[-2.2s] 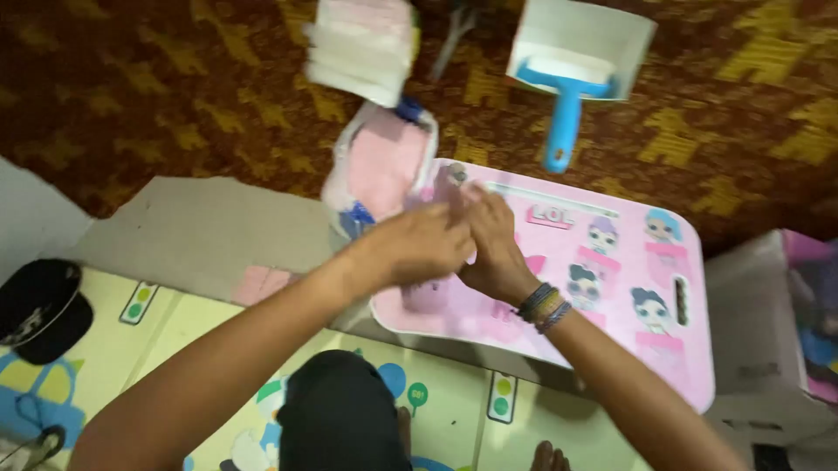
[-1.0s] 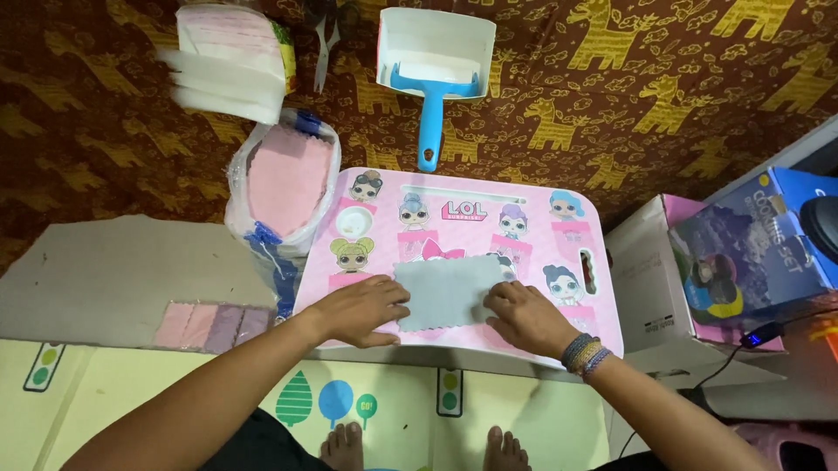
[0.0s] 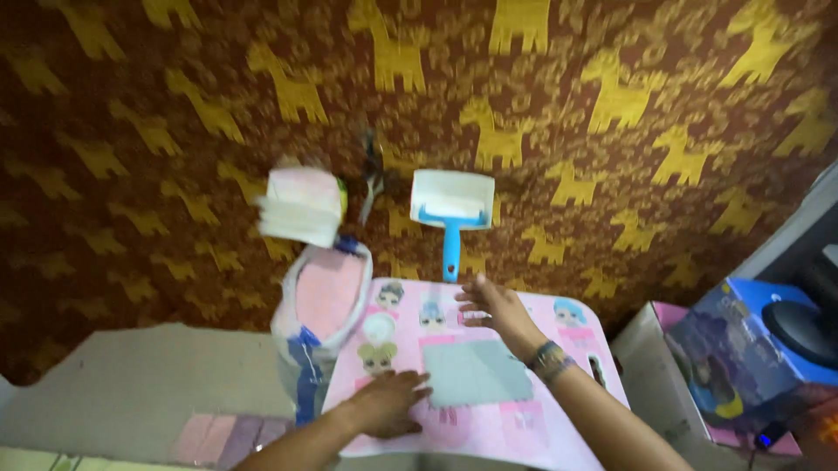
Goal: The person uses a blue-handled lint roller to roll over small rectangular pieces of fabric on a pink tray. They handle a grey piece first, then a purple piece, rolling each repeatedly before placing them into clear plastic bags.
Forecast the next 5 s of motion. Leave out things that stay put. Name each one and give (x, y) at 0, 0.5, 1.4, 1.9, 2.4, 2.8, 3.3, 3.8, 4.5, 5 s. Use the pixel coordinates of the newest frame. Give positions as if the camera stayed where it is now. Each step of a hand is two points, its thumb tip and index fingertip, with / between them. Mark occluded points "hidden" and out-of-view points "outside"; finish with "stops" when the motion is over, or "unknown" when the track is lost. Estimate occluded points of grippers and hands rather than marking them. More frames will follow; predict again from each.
blue-handled lint roller: (453, 232) (459, 208) (466, 381) (455, 345) (452, 402) (429, 352) (438, 380) (479, 393) (471, 369) (494, 390)
left hand: (421, 430)/(431, 389) (416, 428)/(430, 387) (399, 420)/(400, 373) (396, 418)/(399, 373) (388, 388)/(389, 362) (389, 382)/(383, 349) (389, 385)/(383, 359) (412, 422)/(426, 394) (417, 423)/(429, 402) (414, 420)/(420, 403)
right hand: (480, 276)/(459, 291) (455, 244)/(450, 233) (474, 405)/(478, 383) (463, 364)/(465, 346) (460, 426)/(460, 402) (435, 372)/(435, 354) (443, 405)/(444, 382) (489, 416)/(490, 395) (476, 393)/(478, 371) (506, 413)/(505, 393)

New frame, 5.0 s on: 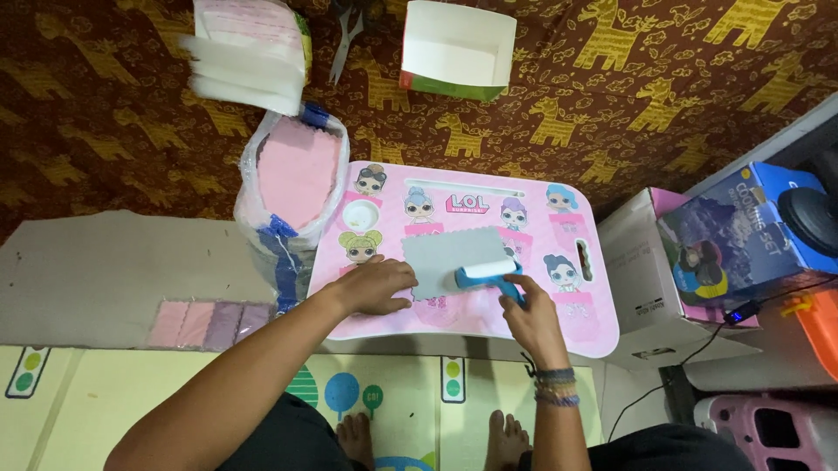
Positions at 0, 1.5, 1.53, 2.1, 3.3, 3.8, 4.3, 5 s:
blue-handled lint roller: (492, 277) (490, 227) (490, 227) (507, 277) (473, 256) (457, 288) (433, 232) (432, 297)
left hand: (408, 306)/(413, 289) (407, 302)/(406, 289) (407, 302)/(406, 289) (406, 304)/(406, 289) (404, 305)/(409, 290) (395, 293)/(398, 282) (376, 287)/(366, 281) (358, 273)/(366, 257)
right hand: (504, 299)/(502, 280) (502, 244)/(500, 227) (501, 243)/(499, 226) (519, 300)/(518, 282) (484, 276)/(481, 258) (466, 313)/(463, 290) (440, 254)/(438, 236) (442, 323)/(438, 301)

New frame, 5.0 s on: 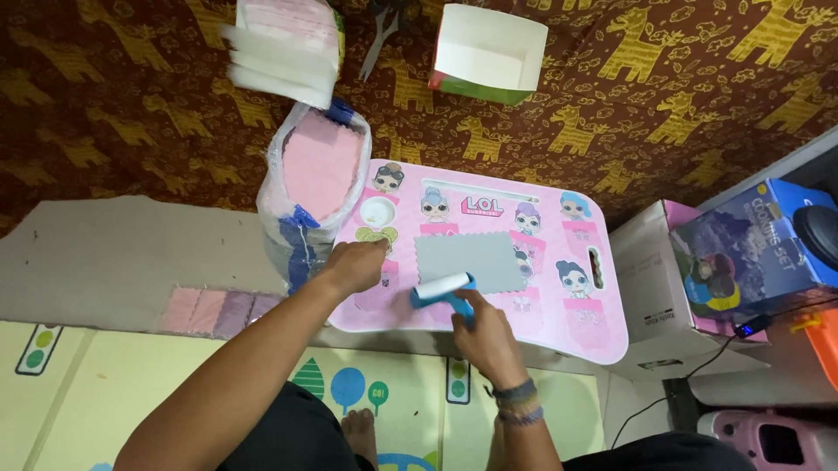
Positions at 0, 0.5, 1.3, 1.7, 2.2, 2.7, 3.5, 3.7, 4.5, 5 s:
blue-handled lint roller: (446, 293) (423, 233) (478, 293) (460, 234) (477, 280) (490, 272) (495, 287) (511, 297) (497, 240) (522, 290)
left hand: (373, 267)/(381, 252) (373, 267)/(371, 242) (408, 302)/(423, 277) (416, 305)/(428, 289) (414, 305)/(424, 289) (415, 303)/(422, 288) stops
right hand: (456, 319)/(452, 298) (428, 254)/(427, 235) (489, 316)/(487, 297) (467, 254)/(467, 237) (486, 306)/(485, 284) (500, 293)/(498, 274) (506, 315)/(504, 292) (528, 317)/(524, 297) (508, 261)/(508, 243) (538, 311)/(536, 292)

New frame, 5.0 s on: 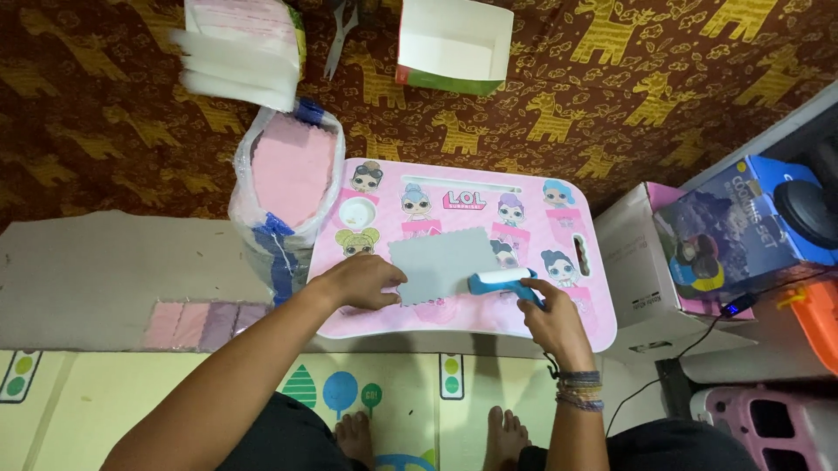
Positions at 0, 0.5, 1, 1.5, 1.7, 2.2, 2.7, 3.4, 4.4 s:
blue-handled lint roller: (508, 283) (490, 225) (501, 266) (488, 278) (475, 245) (475, 249) (464, 293) (444, 248) (410, 236)
left hand: (399, 298)/(402, 285) (399, 296)/(400, 283) (399, 295)/(400, 283) (396, 297)/(399, 286) (396, 297)/(400, 284) (396, 298)/(399, 285) (395, 301)/(401, 286) (390, 296)/(398, 283) (369, 266)/(368, 256)
right hand: (525, 303)/(522, 284) (502, 242)/(500, 226) (511, 290)/(508, 269) (500, 300)/(498, 280) (486, 265)/(484, 247) (486, 271)/(484, 252) (480, 314)/(475, 293) (450, 272)/(450, 253) (418, 261)/(417, 240)

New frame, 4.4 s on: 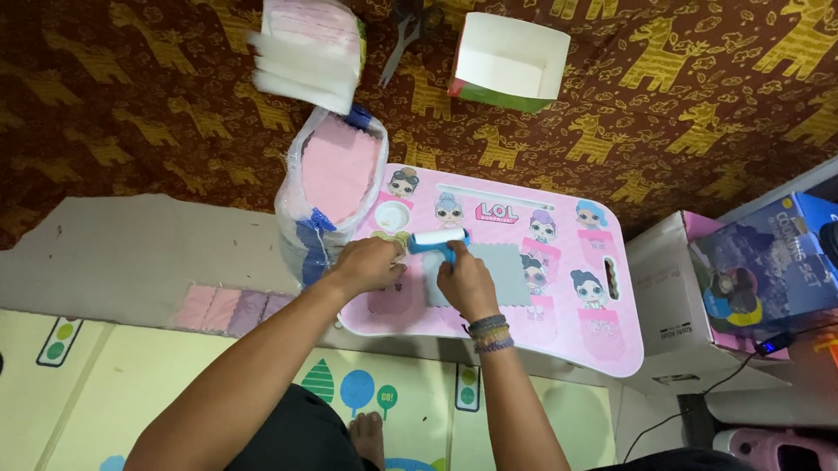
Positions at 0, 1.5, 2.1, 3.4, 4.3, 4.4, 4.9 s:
blue-handled lint roller: (441, 243) (535, 64) (507, 105) stops
grey and purple two-sided cloth: (487, 273) (487, 273) (487, 273) (506, 306) (500, 282) stops
left hand: (401, 269)/(399, 259) (407, 283)/(407, 267) (407, 281)/(408, 269) (472, 334)/(474, 328) (472, 279)/(468, 255) stops
right hand: (448, 268)/(448, 248) (522, 120)/(516, 96) (531, 119)/(500, 138) (543, 307)/(528, 301) (528, 286)/(533, 258) stops

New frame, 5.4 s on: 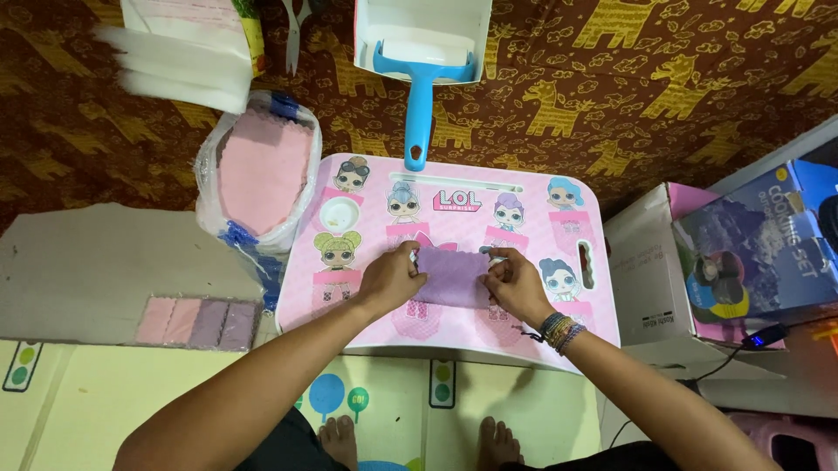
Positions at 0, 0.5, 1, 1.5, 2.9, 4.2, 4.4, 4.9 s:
blue-handled lint roller: (422, 84) (422, 84) (422, 84) (422, 84) (469, 284) (494, 269) (499, 284) (518, 285)
left hand: (423, 279)/(416, 249) (423, 280)/(422, 251) (436, 312)/(432, 289) (438, 328)/(436, 295) (401, 293)/(400, 260) (423, 313)/(428, 285) (427, 310)/(428, 287) (421, 301)/(417, 278)
right hand: (483, 279)/(489, 254) (482, 282)/(489, 251) (467, 264)/(461, 251) (463, 260)/(463, 231) (470, 320)/(457, 302) (518, 273)/(515, 282) (519, 285)/(517, 298) (551, 293)/(537, 281)

